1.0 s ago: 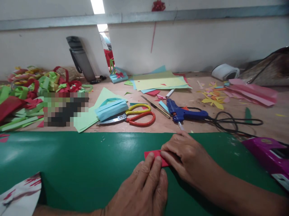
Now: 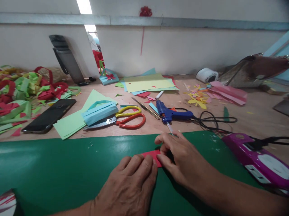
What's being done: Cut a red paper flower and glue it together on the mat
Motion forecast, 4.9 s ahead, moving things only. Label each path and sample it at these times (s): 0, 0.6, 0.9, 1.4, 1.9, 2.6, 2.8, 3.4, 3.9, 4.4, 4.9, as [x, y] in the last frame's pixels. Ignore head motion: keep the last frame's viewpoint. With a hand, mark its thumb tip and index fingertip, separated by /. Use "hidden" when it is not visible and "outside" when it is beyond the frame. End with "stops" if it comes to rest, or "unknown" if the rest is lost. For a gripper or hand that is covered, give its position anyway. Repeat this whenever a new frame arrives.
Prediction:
small folded red paper: [151, 158] [152, 158] [148, 161] [145, 159] [149, 160] [150, 161] [150, 157] [149, 137] [165, 169] [167, 160] [164, 156]
left hand: outside/[158, 167] outside/[160, 164] outside/[144, 174] outside/[152, 176] outside/[149, 172] [152, 198]/[147, 181] [152, 182]/[148, 175] [152, 143]/[158, 140] [171, 158]/[175, 150] [174, 155]/[174, 154] [175, 157]/[172, 163]
right hand: [164, 152]/[156, 149] [167, 158]/[155, 156] [168, 167]/[161, 165] [158, 170]/[155, 168] [165, 170]/[164, 172] [172, 173]/[164, 162] [164, 162]/[160, 158] [162, 158]/[154, 145] [190, 182]/[169, 183] [171, 165]/[165, 173] [165, 152]/[172, 166]

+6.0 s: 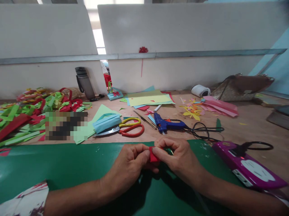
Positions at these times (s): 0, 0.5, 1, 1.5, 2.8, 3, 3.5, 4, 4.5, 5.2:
small folded red paper: [154, 155] [154, 157] [154, 158] [152, 157] [150, 165] [157, 157] [158, 156] [158, 156] [155, 161] [147, 154]
left hand: [156, 151]/[159, 160] [157, 152]/[159, 160] [158, 153]/[159, 162] [150, 157]/[150, 166] [152, 165]/[153, 176] unknown
right hand: [155, 148]/[162, 159] [154, 149]/[161, 159] [154, 149]/[160, 161] [153, 153]/[155, 160] [163, 161]/[162, 175] [162, 154]/[164, 165] [159, 152]/[161, 160] [158, 150]/[161, 161] [157, 158]/[159, 164] [161, 151]/[162, 158]

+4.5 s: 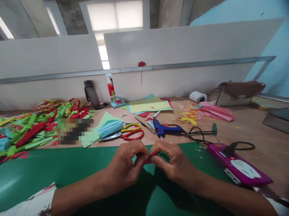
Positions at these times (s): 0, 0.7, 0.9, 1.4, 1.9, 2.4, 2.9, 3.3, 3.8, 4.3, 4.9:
small folded red paper: [150, 158] [143, 152] [148, 163] [152, 160] [149, 157] [149, 159] [149, 161] [147, 160] [148, 160] [151, 158] [147, 147]
left hand: [148, 155]/[147, 161] [140, 148]/[139, 154] [145, 155]/[147, 164] [150, 156]/[151, 163] [149, 153]/[148, 162] [147, 158]/[149, 164] [146, 157]/[149, 166] [146, 156]/[148, 163] [144, 158]/[147, 165] [152, 151]/[153, 170] [148, 146]/[148, 157]
right hand: [152, 156]/[153, 161] [155, 150]/[155, 156] [153, 156]/[151, 158] [155, 152]/[159, 163] [155, 154]/[155, 162] [155, 158]/[152, 165] [156, 161]/[152, 167] [154, 157]/[151, 162] [157, 156]/[157, 166] [157, 154]/[155, 161] [156, 140]/[157, 154]

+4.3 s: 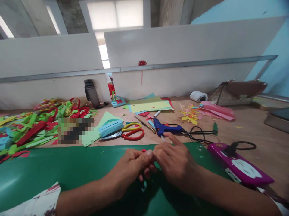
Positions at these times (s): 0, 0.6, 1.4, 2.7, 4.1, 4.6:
small folded red paper: [151, 157] [148, 147] [147, 154] [151, 152] stops
left hand: [153, 150]/[154, 169] [148, 145]/[149, 156] [146, 145]/[154, 156] [149, 152]/[149, 161] [148, 148]/[148, 146] [153, 158]/[150, 142]
right hand: [158, 154]/[155, 161] [157, 140]/[157, 154] [154, 154]/[150, 159] [151, 151]/[152, 159] [152, 148]/[151, 161] [153, 144]/[157, 159]

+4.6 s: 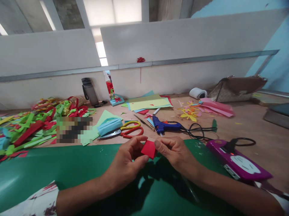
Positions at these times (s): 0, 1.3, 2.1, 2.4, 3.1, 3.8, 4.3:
small folded red paper: [149, 149] [150, 147] [151, 152] [152, 154] [149, 151] [142, 148] [144, 147]
left hand: [151, 156]/[149, 140] [146, 148]/[151, 138] [151, 151]/[150, 161] [151, 150]/[152, 164] [150, 150]/[148, 156] [142, 145]/[138, 152] [145, 145]/[141, 152]
right hand: [152, 142]/[156, 157] [153, 147]/[152, 149] [150, 148]/[150, 153] [151, 148]/[151, 155] [154, 146]/[155, 152] [175, 120]/[172, 118] [163, 120]/[159, 117]

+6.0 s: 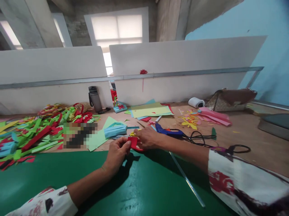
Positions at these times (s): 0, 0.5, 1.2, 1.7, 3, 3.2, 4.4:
small folded red paper: [132, 143] [127, 134] [138, 127] [142, 123] [144, 120] stops
red and yellow handled scissors: [131, 138] [140, 137] [159, 134] [157, 132] [155, 126] stops
left hand: [134, 141]/[131, 146] [129, 134]/[126, 138] [138, 125]/[137, 129] [142, 121]/[139, 123] [145, 117]/[144, 119] stops

